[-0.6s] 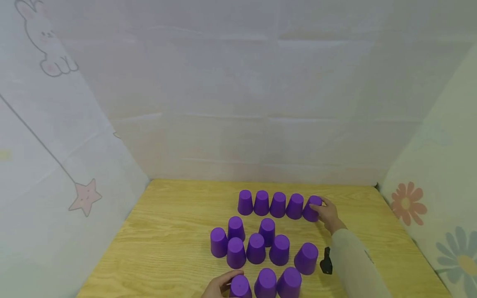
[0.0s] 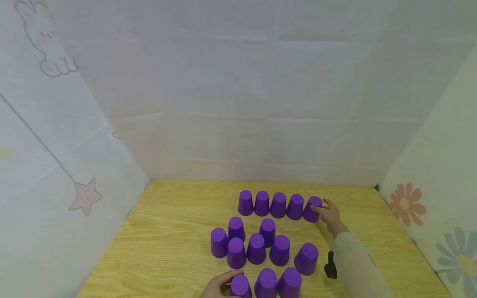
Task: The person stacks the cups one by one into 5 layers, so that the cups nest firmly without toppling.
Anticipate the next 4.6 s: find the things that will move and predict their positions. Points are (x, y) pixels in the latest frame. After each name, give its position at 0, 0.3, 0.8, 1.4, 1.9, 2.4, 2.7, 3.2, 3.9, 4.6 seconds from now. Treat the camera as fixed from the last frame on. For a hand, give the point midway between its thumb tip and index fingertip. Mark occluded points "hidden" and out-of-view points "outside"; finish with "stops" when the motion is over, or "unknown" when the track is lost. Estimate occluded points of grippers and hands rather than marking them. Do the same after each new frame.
purple plastic cup: (241, 287) (241, 287) (239, 282) (238, 271) (238, 263) (244, 248) (247, 235) (255, 213) (263, 198) (269, 188)
left hand: (237, 284) (237, 289) (237, 280) (233, 264) (236, 254) (241, 243) (245, 228) (253, 206) (262, 189) (268, 181)
right hand: (312, 203) (313, 205) (318, 205) (322, 210) (325, 223) (318, 240) (312, 248) (303, 261) (291, 274) (285, 276)

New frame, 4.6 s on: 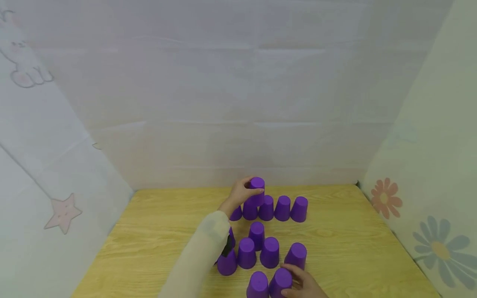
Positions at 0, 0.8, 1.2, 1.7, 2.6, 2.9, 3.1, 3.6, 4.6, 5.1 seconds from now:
purple plastic cup: (280, 283) (280, 283) (280, 283) (281, 284) (284, 285) (286, 284) (286, 282) (287, 277) (288, 248) (290, 229)
left hand: (255, 184) (256, 183) (256, 183) (253, 181) (247, 174) (246, 177) (247, 183) (251, 202) (250, 237) (252, 254)
right hand: (276, 278) (276, 278) (275, 280) (275, 279) (278, 279) (279, 278) (281, 274) (282, 266) (284, 239) (285, 221)

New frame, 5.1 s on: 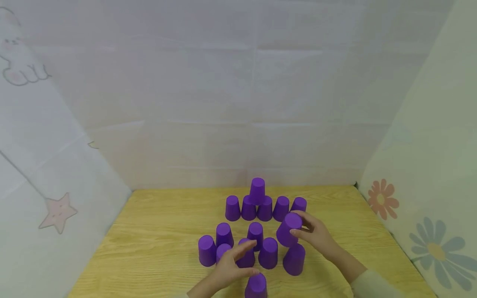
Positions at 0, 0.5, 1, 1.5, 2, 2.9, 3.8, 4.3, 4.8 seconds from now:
purple plastic cup: (289, 230) (288, 219) (286, 208) (285, 200) (282, 195) (278, 191) stops
left hand: (250, 256) (254, 267) (253, 281) (254, 287) (257, 287) (257, 286) (257, 288) (256, 288) (255, 284)
right hand: (284, 222) (282, 212) (279, 202) (280, 191) (276, 187) (272, 183) (274, 183) (278, 186) (285, 192)

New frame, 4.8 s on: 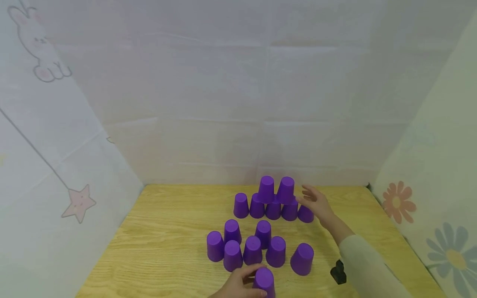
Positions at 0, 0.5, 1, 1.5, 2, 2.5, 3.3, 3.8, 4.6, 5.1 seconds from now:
purple plastic cup: (264, 283) (259, 267) (257, 247) (251, 221) (246, 202) (246, 194) (247, 188) stops
left hand: (261, 282) (255, 259) (254, 238) (246, 213) (242, 196) (243, 186) (243, 181) (245, 182) (243, 182) (238, 184)
right hand: (294, 192) (296, 203) (299, 217) (301, 228) (302, 237) (299, 244) (296, 249) (295, 250) unknown

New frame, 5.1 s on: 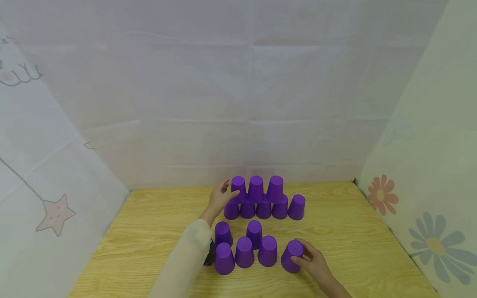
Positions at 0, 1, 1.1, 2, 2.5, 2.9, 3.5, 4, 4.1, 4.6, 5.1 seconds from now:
purple plastic cup: (292, 257) (298, 238) (299, 236) (301, 211) (299, 199) (298, 196) (296, 191) stops
left hand: (227, 185) (210, 209) (209, 213) (202, 235) (201, 241) stops
right hand: (286, 248) (292, 229) (293, 226) (295, 202) (293, 191) (292, 188) (290, 183) (288, 182) (288, 182) (291, 181) (293, 183)

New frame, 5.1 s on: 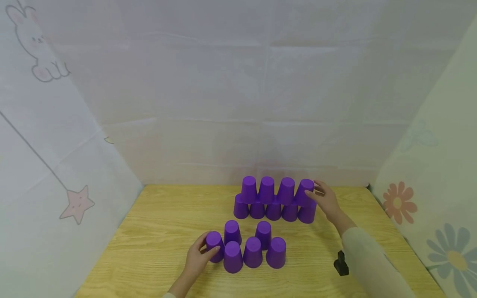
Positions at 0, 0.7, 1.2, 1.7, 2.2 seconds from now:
purple plastic cup: (215, 247) (213, 238) (213, 224) (216, 207) (222, 188)
left hand: (211, 240) (208, 230) (208, 216) (212, 200) (217, 181)
right hand: (304, 186) (309, 195) (302, 207) (291, 220) (283, 229)

